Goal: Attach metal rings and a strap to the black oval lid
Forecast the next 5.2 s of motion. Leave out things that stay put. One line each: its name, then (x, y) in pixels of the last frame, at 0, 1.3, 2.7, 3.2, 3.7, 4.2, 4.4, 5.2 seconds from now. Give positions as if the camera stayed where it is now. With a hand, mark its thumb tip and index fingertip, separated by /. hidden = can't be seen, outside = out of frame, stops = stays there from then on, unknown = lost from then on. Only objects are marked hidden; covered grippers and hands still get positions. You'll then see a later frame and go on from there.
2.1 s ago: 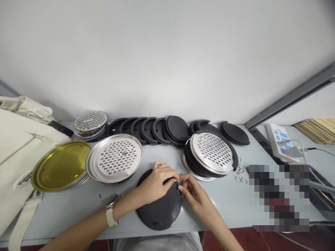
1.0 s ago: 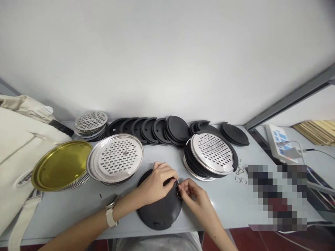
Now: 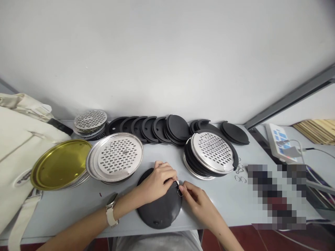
left hand: (174, 177)/(174, 185) (168, 225)/(172, 175) (159, 202)/(169, 174) (159, 201)/(169, 174) (159, 200)/(169, 173) (158, 198)/(169, 172) stops
right hand: (181, 186)/(190, 198) (182, 186)/(184, 194) (181, 185)/(184, 191) (180, 182)/(182, 189) stops

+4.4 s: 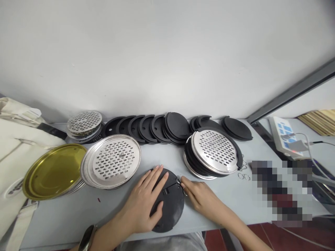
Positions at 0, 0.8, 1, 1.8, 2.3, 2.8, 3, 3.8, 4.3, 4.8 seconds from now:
right hand: (183, 185)/(183, 191) (183, 185)/(183, 191) (183, 185)/(183, 191) (183, 186)/(182, 191) (184, 187)/(182, 190) (185, 189)/(182, 189) (185, 190)/(182, 188) (189, 188)/(190, 199) (187, 184)/(180, 182) (185, 182)/(180, 178)

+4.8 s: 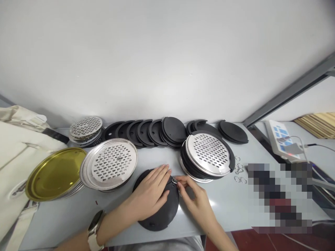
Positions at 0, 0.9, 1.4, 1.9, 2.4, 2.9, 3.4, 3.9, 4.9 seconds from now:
left hand: (167, 191)/(175, 173) (171, 187)/(174, 174) (171, 186)/(174, 172) (171, 187)/(174, 174) (169, 189)/(173, 176) (167, 184)/(177, 180) (168, 181)/(172, 179) (172, 181)/(177, 183) (171, 179)/(175, 184)
right hand: (180, 185)/(175, 180) (177, 183)/(173, 179) (177, 185)/(174, 180) (175, 188)/(170, 179) (173, 190)/(170, 184) (178, 184)/(175, 181) (184, 188)/(178, 182) (185, 191)/(182, 189) (184, 198)/(176, 188)

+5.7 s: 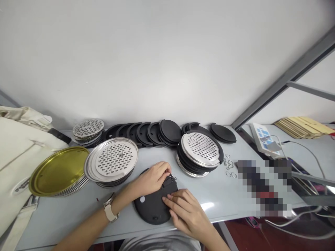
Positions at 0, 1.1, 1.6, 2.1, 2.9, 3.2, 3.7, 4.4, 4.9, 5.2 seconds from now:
metal ring with clasp: (172, 178) (160, 169) (156, 170) stops
left hand: (167, 172)/(170, 176) (153, 168)/(156, 170) (151, 170)/(155, 172) (152, 171)/(156, 172) (152, 170)/(155, 174) (152, 170)/(154, 175) (152, 170)/(156, 172) (152, 170)/(157, 169) (151, 171)/(156, 174) (153, 173)/(157, 173)
right hand: (172, 209)/(163, 199) (173, 181)/(166, 175) (160, 159)/(154, 159) (159, 158)/(154, 160) (161, 161)/(156, 160) (158, 158)/(157, 162) stops

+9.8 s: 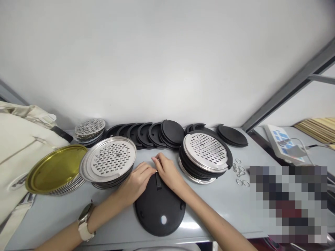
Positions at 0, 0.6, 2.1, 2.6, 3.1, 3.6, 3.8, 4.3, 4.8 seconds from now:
right hand: (155, 159)/(155, 164) (161, 158)/(158, 163) (159, 158)/(157, 164) (158, 157)/(157, 164) (159, 157)/(157, 163) (160, 159)/(156, 162) (161, 162)/(155, 161) stops

